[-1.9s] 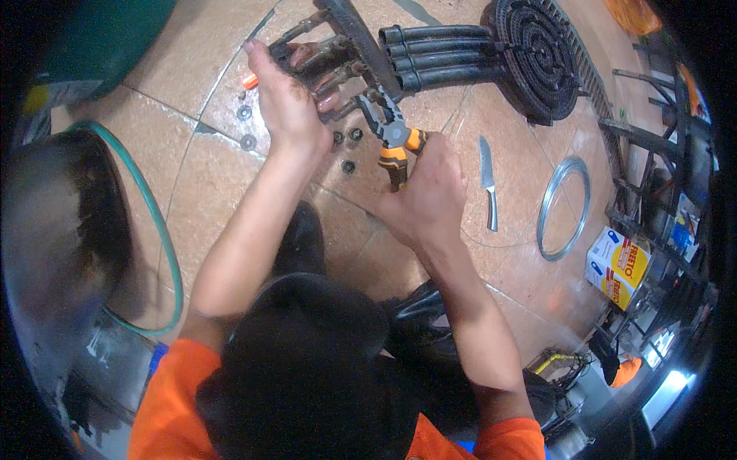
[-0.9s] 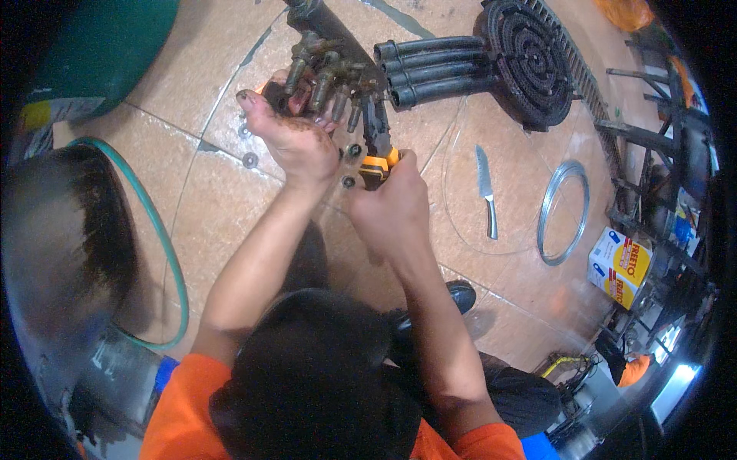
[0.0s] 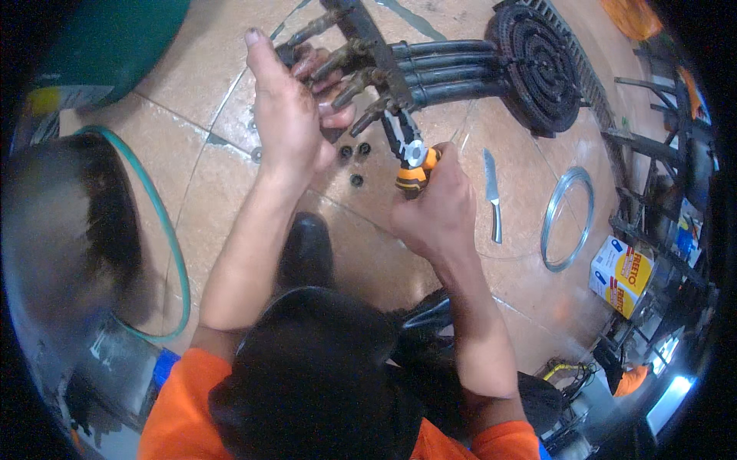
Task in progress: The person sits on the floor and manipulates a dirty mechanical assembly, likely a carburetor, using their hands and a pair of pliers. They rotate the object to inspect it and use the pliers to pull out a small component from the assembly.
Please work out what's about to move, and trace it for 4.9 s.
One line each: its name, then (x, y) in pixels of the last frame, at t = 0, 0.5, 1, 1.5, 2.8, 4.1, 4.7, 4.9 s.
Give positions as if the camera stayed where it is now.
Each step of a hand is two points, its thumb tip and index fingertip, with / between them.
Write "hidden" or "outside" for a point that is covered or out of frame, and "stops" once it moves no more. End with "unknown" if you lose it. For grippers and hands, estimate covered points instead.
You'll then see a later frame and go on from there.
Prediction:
dirty metal gas valve manifold: (359, 63) (388, 96) (405, 80) (357, 58) (421, 90) (384, 65) (371, 60) (364, 58)
orange and black pliers: (415, 159) (437, 168) (459, 190) (434, 200) (473, 162) (444, 160) (444, 156) (477, 150)
left hand: (242, 40)/(313, 62) (308, 23)/(342, 83) (296, 26)/(361, 62) (239, 38)/(315, 54) (327, 9)/(370, 91) (244, 42)/(334, 72) (215, 60)/(314, 70) (202, 61)/(310, 65)
right hand: (408, 187)/(428, 159) (457, 185)/(462, 150) (443, 234)/(432, 198) (440, 231)/(417, 208) (492, 177)/(490, 168) (447, 221)/(446, 178) (458, 217)/(456, 169) (466, 210)/(472, 166)

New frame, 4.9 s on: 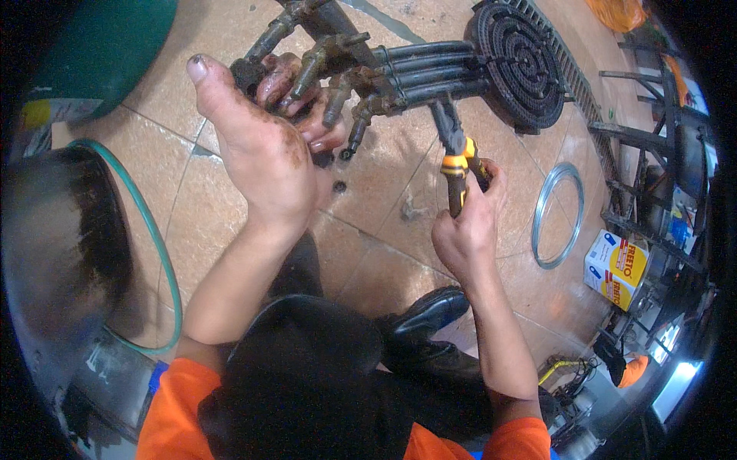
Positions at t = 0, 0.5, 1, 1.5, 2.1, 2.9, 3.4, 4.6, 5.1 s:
dirty metal gas valve manifold: (334, 63) (330, 63) (330, 59) (392, 87) (417, 99) (409, 102) (405, 104) (306, 85) (269, 101)
orange and black pliers: (456, 149) (439, 157) (424, 166) (401, 197) stops
small metal valve nut: hidden hidden hidden hidden hidden hidden hidden (408, 136) (308, 153)
left hand: (182, 73)/(284, 73) (184, 74)/(281, 81) (180, 70)/(275, 74) (283, 36)/(357, 80) (303, 52)/(360, 78) (301, 46)/(364, 80) (292, 43)/(364, 82) (220, 46)/(268, 64) (196, 72)/(230, 92)
right hand: (451, 211)/(454, 167) (446, 221)/(442, 173) (426, 214)/(436, 184) (413, 172)/(422, 159) (410, 166)/(426, 150) (406, 161)/(430, 134) (408, 166)/(428, 143) (395, 139)/(404, 128) (331, 151)/(339, 140)

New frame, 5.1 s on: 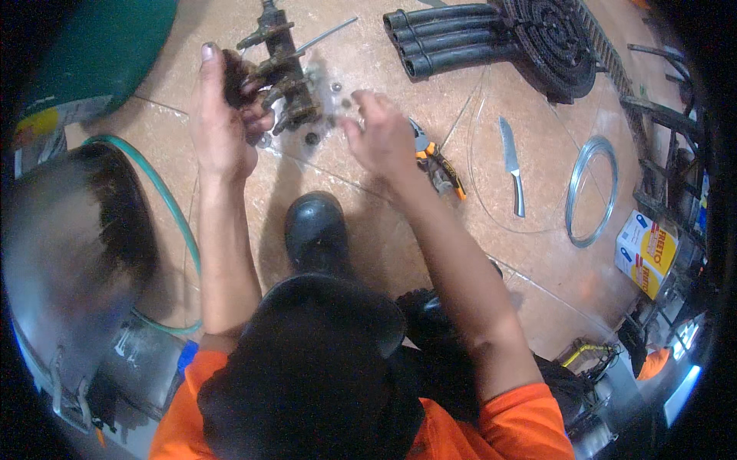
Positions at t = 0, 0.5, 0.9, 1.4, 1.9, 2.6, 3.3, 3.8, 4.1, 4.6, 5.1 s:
dirty metal gas valve manifold: (282, 71) (295, 57) (335, 86) (397, 107) (410, 94) (439, 115) (404, 179) (401, 98) (410, 113) (408, 177) (397, 107)
orange and black pliers: (428, 155) (426, 155) (447, 156) (414, 214) (414, 208) (410, 245) (435, 239) (425, 226) (410, 212) (430, 233) (442, 222)
left hand: (199, 50)/(240, 67) (193, 42)/(248, 49) (246, 33)/(282, 65) (322, 13)/(331, 63) (331, 21)/(342, 68) (348, 6)/(405, 35) (479, 121)/(408, 149) (327, 15)/(364, 61) (338, 14)/(390, 61) (461, 108)/(418, 145) (355, 29)/(378, 76)
right hand: (356, 119)/(365, 108) (440, 198)/(447, 175) (470, 243)/(442, 210) (474, 303)/(426, 265) (453, 307)/(403, 240) (422, 347)/(367, 290) (465, 328)/(430, 292) (470, 312)/(393, 254) (472, 301)/(386, 240) (475, 314)/(415, 260) (504, 303)/(416, 254)

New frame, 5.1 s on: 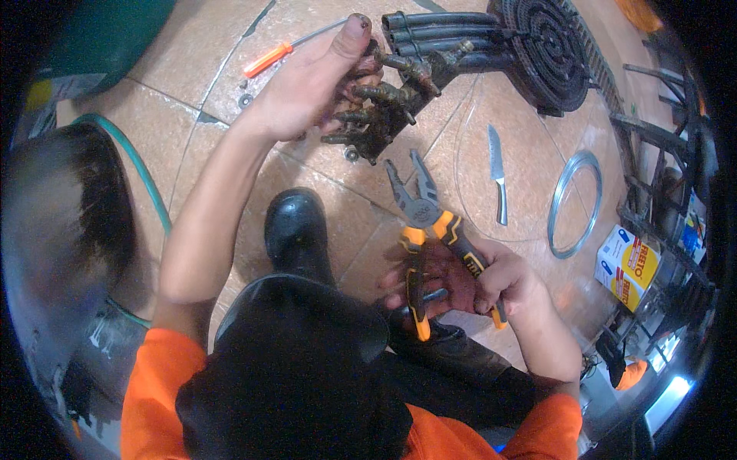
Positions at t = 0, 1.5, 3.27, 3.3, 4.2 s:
orange and black pliers: (426, 223) (427, 218) (430, 166) (430, 166) hidden
left hand: (356, 21)/(372, 72) (364, 36)/(366, 90) (349, 45)/(351, 96) (352, 47)/(353, 97) (354, 51)/(368, 93)
right hand: (487, 308)/(398, 255) (482, 288)/(418, 229) (410, 153)/(421, 129) (405, 146)/(413, 126) (380, 129)/(394, 106)

